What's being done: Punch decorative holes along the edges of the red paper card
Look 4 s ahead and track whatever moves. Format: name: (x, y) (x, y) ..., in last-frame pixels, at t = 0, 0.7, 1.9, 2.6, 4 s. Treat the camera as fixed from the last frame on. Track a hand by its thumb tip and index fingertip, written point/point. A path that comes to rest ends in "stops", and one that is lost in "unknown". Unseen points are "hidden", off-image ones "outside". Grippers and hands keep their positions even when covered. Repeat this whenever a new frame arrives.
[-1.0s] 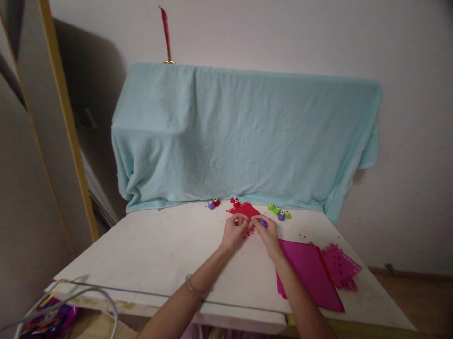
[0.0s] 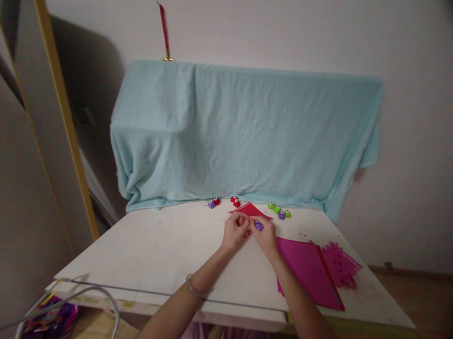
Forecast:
right hand: (252, 220)/(248, 219) (253, 220)/(250, 220) (256, 216)/(256, 225) (253, 219)/(250, 219) (254, 219)/(252, 218)

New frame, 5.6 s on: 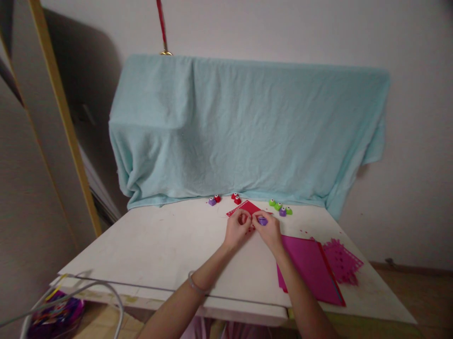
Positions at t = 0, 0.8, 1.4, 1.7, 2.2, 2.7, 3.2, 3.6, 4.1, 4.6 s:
red paper card: (248, 208) (248, 208) (248, 209) (249, 210) (255, 210) (262, 210) stops
left hand: (249, 219)/(251, 219) (251, 218)/(252, 220) (249, 215)/(250, 218) (248, 214)/(247, 217) (249, 215)/(248, 218) (251, 216)/(250, 216) (254, 216)/(252, 215) (251, 216)/(251, 216) (246, 214)/(246, 216) (246, 210)/(247, 217)
right hand: (255, 218)/(253, 218) (258, 214)/(255, 214) (259, 213)/(256, 213) (257, 219)/(253, 211) (253, 221)/(248, 211) (256, 216)/(254, 203) (255, 218)/(253, 202) (254, 219)/(255, 201) (255, 219)/(257, 199) (253, 220)/(252, 202)

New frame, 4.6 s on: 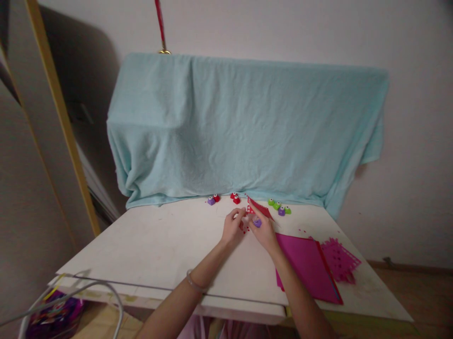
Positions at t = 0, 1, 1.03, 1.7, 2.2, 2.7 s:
red paper card: (259, 209) (255, 210) (254, 210) (251, 206) (255, 200) (256, 203)
purple craft punch: (257, 223) (254, 224) (254, 224) (261, 219) (266, 219) (277, 217)
left hand: (245, 210)/(246, 216) (246, 211)/(245, 215) (245, 210)/(243, 215) (233, 206)/(231, 208) (245, 212)/(245, 210) (255, 219)/(257, 223)
right hand: (251, 220)/(251, 202) (248, 222)/(250, 202) (248, 222)/(251, 202) (257, 216)/(265, 198) (261, 215)/(266, 197) (270, 214)/(277, 198)

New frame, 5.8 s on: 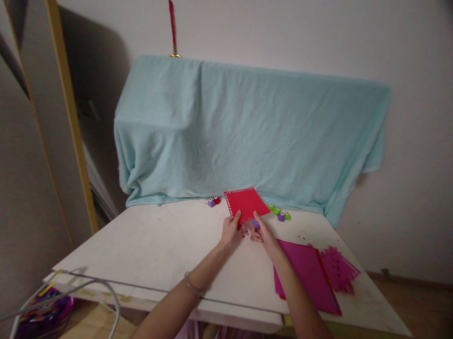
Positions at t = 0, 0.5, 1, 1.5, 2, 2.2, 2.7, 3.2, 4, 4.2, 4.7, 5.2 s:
red paper card: (246, 204) (246, 204) (245, 205) (247, 204) (251, 206) (252, 205) (252, 203) (253, 203) (249, 201) (246, 201) (236, 203) (233, 201)
left hand: (244, 208)/(243, 225) (242, 211)/(243, 229) (242, 212)/(241, 228) (243, 213)/(242, 229) (246, 215)/(243, 231) (248, 215)/(244, 231) (248, 216)/(244, 232) (248, 216)/(244, 231) (245, 214)/(243, 230) (243, 212)/(242, 229) (240, 211)/(238, 214) (241, 212)/(238, 214)

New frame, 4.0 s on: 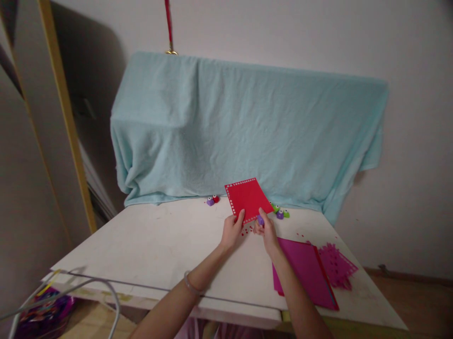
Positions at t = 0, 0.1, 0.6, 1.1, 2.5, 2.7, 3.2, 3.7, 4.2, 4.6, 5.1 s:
red paper card: (248, 200) (245, 199) (235, 201) (231, 200) (260, 207) (250, 199) (243, 196) (242, 197) (242, 199) (229, 198) (228, 198)
purple craft punch: (261, 220) (262, 220) (254, 223) (254, 222) hidden hidden hidden hidden hidden (250, 222) (250, 222)
left hand: (244, 212)/(242, 228) (241, 210)/(241, 227) (238, 209)/(237, 212) (240, 210)/(237, 212) (249, 213)/(256, 224) (238, 206)/(252, 216) (250, 217)/(251, 215) (249, 219)/(249, 219) (249, 220)/(249, 221) (240, 211)/(242, 216) (235, 209)/(242, 217)
right hand: (261, 210)/(263, 227) (263, 209)/(263, 227) (247, 219)/(253, 227) (248, 221)/(253, 223) (254, 219)/(255, 221) (254, 220)/(253, 221) (252, 218)/(252, 223) (250, 218)/(250, 224) (250, 220)/(248, 225) (253, 218)/(253, 224) (266, 213)/(265, 216)

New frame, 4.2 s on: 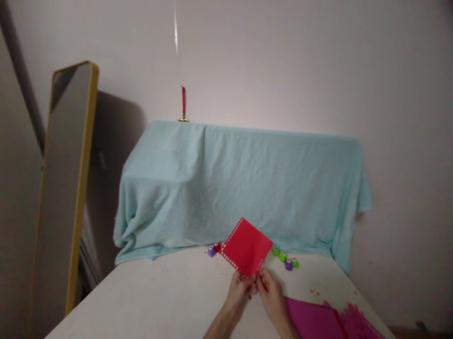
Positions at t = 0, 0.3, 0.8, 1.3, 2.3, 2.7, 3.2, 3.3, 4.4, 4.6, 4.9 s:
red paper card: (246, 248) (233, 247) (232, 247) (228, 246) (213, 247) (202, 247) (235, 244) (237, 245) (237, 247) (237, 247) (243, 248)
green craft punch: (282, 256) (282, 256) (282, 256) (283, 255) hidden hidden (262, 259) (262, 260) (262, 263) (260, 268) (260, 269)
left hand: (256, 276)/(257, 276) (245, 265)/(248, 269) (240, 261)/(248, 270) (238, 261)/(244, 271) (227, 260)/(234, 273) (218, 257)/(226, 267) (244, 261)/(247, 276) (247, 263)/(249, 277) (245, 263)/(247, 274) (246, 264)/(248, 273) (248, 265)/(251, 275)
right hand: (257, 275)/(256, 282) (261, 272)/(261, 279) (274, 265)/(273, 268) (282, 257)/(283, 253) (240, 263)/(237, 252) (225, 262)/(218, 260) (262, 260)/(261, 253) (263, 261)/(262, 254) (263, 266)/(262, 257) (263, 265)/(258, 262) (262, 266)/(258, 264)

